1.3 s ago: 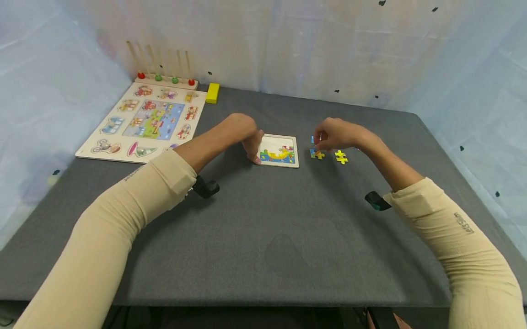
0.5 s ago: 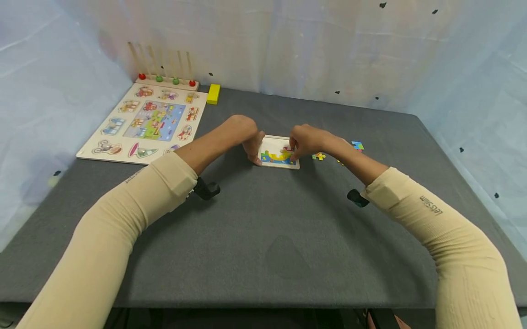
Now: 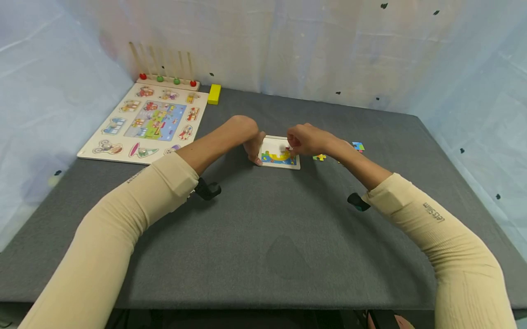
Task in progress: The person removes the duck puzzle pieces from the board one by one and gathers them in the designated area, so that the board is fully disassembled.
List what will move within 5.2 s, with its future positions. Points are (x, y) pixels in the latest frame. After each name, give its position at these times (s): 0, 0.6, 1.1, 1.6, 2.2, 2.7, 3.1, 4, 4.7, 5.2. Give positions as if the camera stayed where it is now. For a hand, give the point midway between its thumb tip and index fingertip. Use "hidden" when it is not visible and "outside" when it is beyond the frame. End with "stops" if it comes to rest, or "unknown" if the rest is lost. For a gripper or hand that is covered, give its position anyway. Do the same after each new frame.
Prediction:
pink and yellow jigsaw piece: (287, 149) (297, 138) (323, 133) (353, 146) (363, 159) stops
right hand: (288, 152) (294, 135) (323, 131) (350, 142) (361, 155) (361, 156) (347, 152) (276, 148) (266, 157) (266, 153)

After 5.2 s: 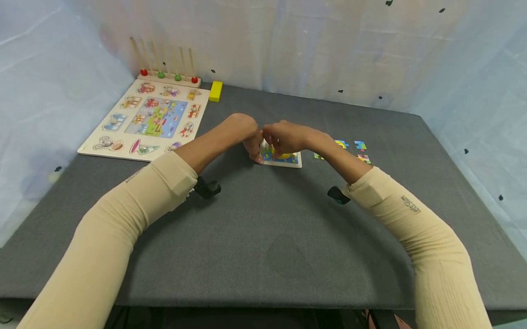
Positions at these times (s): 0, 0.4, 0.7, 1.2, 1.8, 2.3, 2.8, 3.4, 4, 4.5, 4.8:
green and blue corner jigsaw piece: (269, 154) (271, 154) (276, 153) (314, 159) (321, 167) stops
right hand: (268, 152) (268, 150) (275, 147) (313, 152) (319, 162) (319, 170) (318, 170) (318, 164) (293, 154) (278, 157) (277, 159)

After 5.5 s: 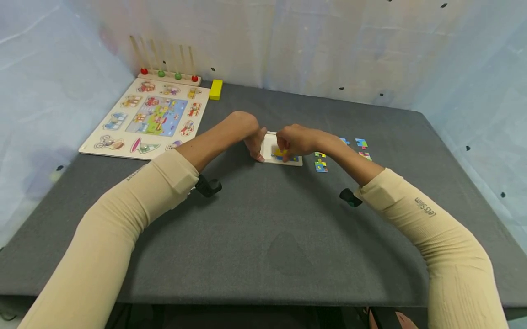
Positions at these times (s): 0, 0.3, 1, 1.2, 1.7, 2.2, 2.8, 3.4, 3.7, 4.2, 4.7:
yellow and blue edge jigsaw piece: (280, 154) (281, 153) (281, 151) (286, 151) (324, 152) (345, 167) (346, 169) stops
right hand: (279, 156) (278, 154) (279, 148) (284, 149) (322, 148) (345, 163) (346, 170) (348, 167) (337, 159) (317, 155) (306, 153)

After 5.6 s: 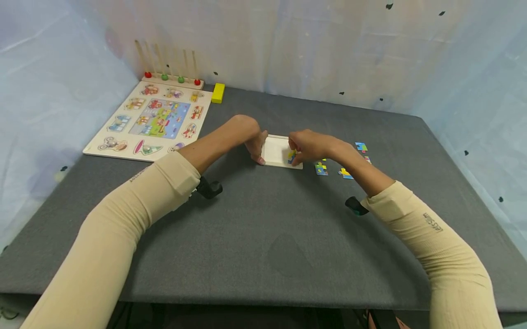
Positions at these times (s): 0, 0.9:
blue and yellow corner jigsaw piece: (292, 157) (314, 146)
right hand: (289, 158) (313, 149)

